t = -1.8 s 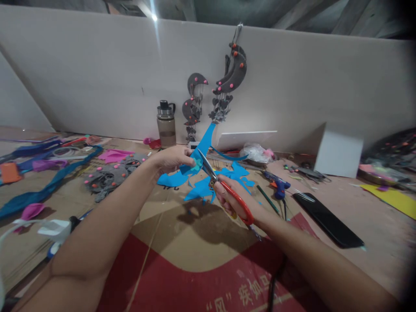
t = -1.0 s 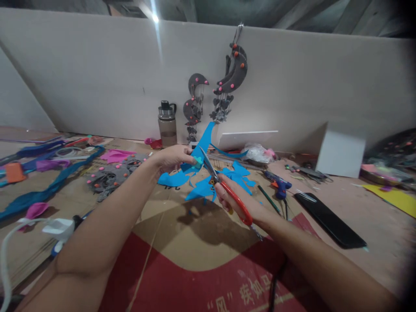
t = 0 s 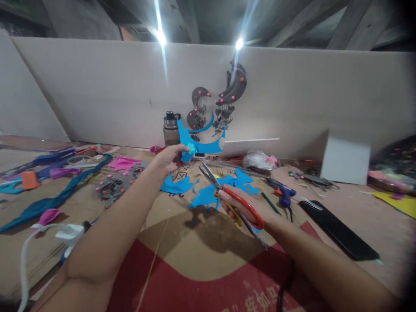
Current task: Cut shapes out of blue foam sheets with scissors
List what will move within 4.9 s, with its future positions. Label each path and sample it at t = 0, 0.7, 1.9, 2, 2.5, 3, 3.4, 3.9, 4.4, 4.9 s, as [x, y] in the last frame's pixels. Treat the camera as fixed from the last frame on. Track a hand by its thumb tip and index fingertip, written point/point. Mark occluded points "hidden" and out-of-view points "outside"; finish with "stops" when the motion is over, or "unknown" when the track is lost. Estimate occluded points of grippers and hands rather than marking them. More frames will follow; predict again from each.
scissors with red and yellow handles: [220, 188] [222, 185] [206, 238] stops
large blue foam piece: [194, 145] [196, 147] [204, 152] [206, 153] [220, 167] [236, 168] [228, 172] [236, 176] [240, 175] [207, 155]
small teal flower template: [191, 149] [196, 151] [201, 157] [203, 159] [215, 175] [200, 205] [194, 207] stops
left hand: [190, 150]/[186, 148] [198, 152]/[193, 152] [205, 159]/[196, 159] [207, 161]/[198, 161] [219, 180]/[217, 177] [203, 204]/[207, 204] [224, 161]/[226, 168] [216, 156]/[214, 162] [231, 162]/[240, 181] [210, 160]/[215, 158]
right hand: [215, 191]/[224, 201] [219, 187]/[226, 199] [211, 218]/[209, 216] [216, 199]/[216, 203] [229, 179]/[228, 176] [241, 171]/[244, 176] [235, 178]/[240, 183] [250, 167]/[249, 168] [246, 162]/[243, 162] [239, 182]/[236, 175]

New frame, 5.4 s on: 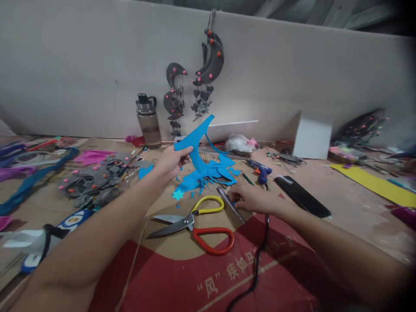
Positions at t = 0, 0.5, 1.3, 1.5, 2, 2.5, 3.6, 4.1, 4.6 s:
large blue foam piece: [193, 142] [194, 144] [196, 145] [198, 146] [201, 159] [206, 125] [195, 148] [199, 150] [199, 149]
small blue foam disc: [236, 205] [235, 205] hidden hidden hidden hidden [207, 158] [209, 160] [208, 162]
left hand: [195, 149]/[187, 149] [193, 150]/[189, 148] [196, 151]/[190, 150] [195, 151]/[190, 149] [197, 152]/[193, 154] [201, 150]/[206, 144] [204, 153]/[202, 158] [209, 159]/[207, 163] [211, 161]/[208, 163]
right hand: [238, 206]/[233, 204] [240, 211]/[234, 207] [242, 210]/[240, 209] [244, 208]/[244, 209] [227, 148]/[228, 151] [216, 137]/[220, 142] [212, 152]/[214, 153] [211, 155]/[214, 157] [209, 158]/[214, 155]

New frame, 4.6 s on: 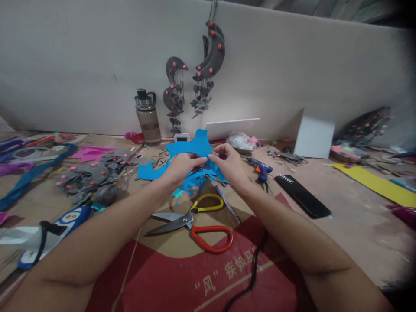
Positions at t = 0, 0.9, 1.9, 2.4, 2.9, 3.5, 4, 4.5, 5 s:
large blue foam piece: [198, 146] [211, 132] [208, 135] [208, 139] [208, 136] [213, 132] [200, 140] stops
left hand: [211, 159]/[207, 160] [215, 168]/[216, 158] [212, 155]/[210, 157] [211, 153]/[207, 158] [187, 130]/[196, 143] [201, 149]/[202, 149] [209, 157]/[203, 158] [209, 151]/[202, 154] [211, 151]/[204, 156]
right hand: [209, 155]/[214, 153] [216, 145]/[220, 149] [212, 149]/[215, 153] [210, 150]/[213, 154] [211, 151]/[213, 154] [215, 146]/[217, 149] [209, 153]/[213, 158] [209, 151]/[210, 152] [211, 150]/[212, 152]

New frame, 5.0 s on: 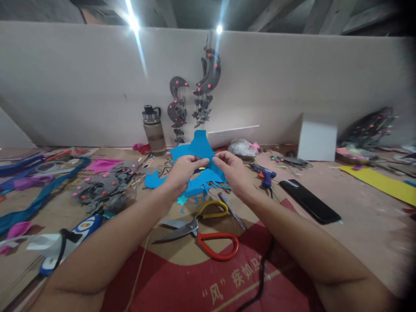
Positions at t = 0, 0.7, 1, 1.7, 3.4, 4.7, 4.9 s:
scissors with red and yellow handles: [194, 226] [194, 226] [194, 226] [194, 226] [214, 159] [206, 166] [205, 168]
large blue foam piece: [200, 148] [204, 148] [204, 148] [148, 121] [191, 146] [166, 127] [161, 125]
left hand: [213, 160]/[207, 164] [216, 159]/[210, 164] [214, 159]/[210, 165] [165, 127]/[157, 133] [202, 153]/[196, 158] [181, 128]/[176, 138] [174, 126]/[171, 134]
right hand: [213, 158]/[214, 160] [214, 157]/[217, 163] [214, 157]/[217, 163] [210, 236]/[202, 220] [206, 166]/[206, 160] [199, 173]/[199, 167] [197, 176]/[198, 171]

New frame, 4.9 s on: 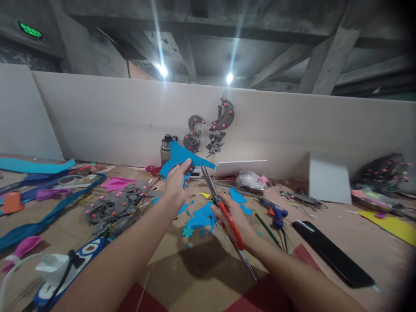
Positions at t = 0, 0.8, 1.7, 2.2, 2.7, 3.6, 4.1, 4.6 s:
large blue foam piece: [181, 155] [193, 162] [195, 164] [196, 163] [197, 163] stops
left hand: [192, 158]/[188, 164] [205, 166]/[199, 173] [208, 167]/[202, 174] [208, 168]/[201, 174] [212, 168]/[206, 175] stops
right hand: [208, 208]/[209, 201] [211, 204]/[212, 201] [213, 202]/[215, 203] [212, 201]/[216, 206] stops

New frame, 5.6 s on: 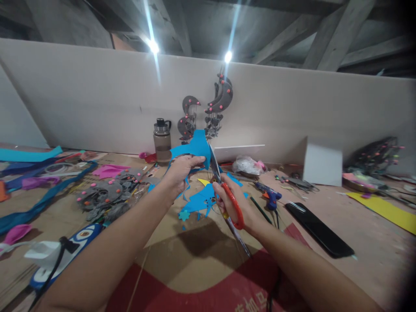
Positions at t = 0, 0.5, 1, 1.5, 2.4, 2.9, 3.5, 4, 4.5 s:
scissors with red and yellow handles: [220, 181] [220, 181] [220, 181] [220, 180] [218, 182] [216, 185] [214, 184] [213, 190] [220, 191]
large blue foam piece: [198, 146] [199, 147] [198, 146] [199, 146] [196, 146] [194, 147] [191, 147] [189, 150] [179, 147]
left hand: [207, 157]/[200, 161] [207, 158]/[198, 162] [207, 158]/[200, 161] [208, 158]/[200, 161] [203, 159]/[196, 161] [199, 160]/[193, 163] [196, 162]/[188, 162] [191, 167]/[180, 165] [182, 163]/[167, 162]
right hand: [211, 186]/[217, 191] [211, 186]/[218, 190] [212, 185]/[219, 191] [212, 185]/[220, 191] [211, 186]/[216, 192] [208, 190]/[214, 193] [206, 191]/[214, 196] [203, 194]/[213, 200] [215, 198]/[215, 189]

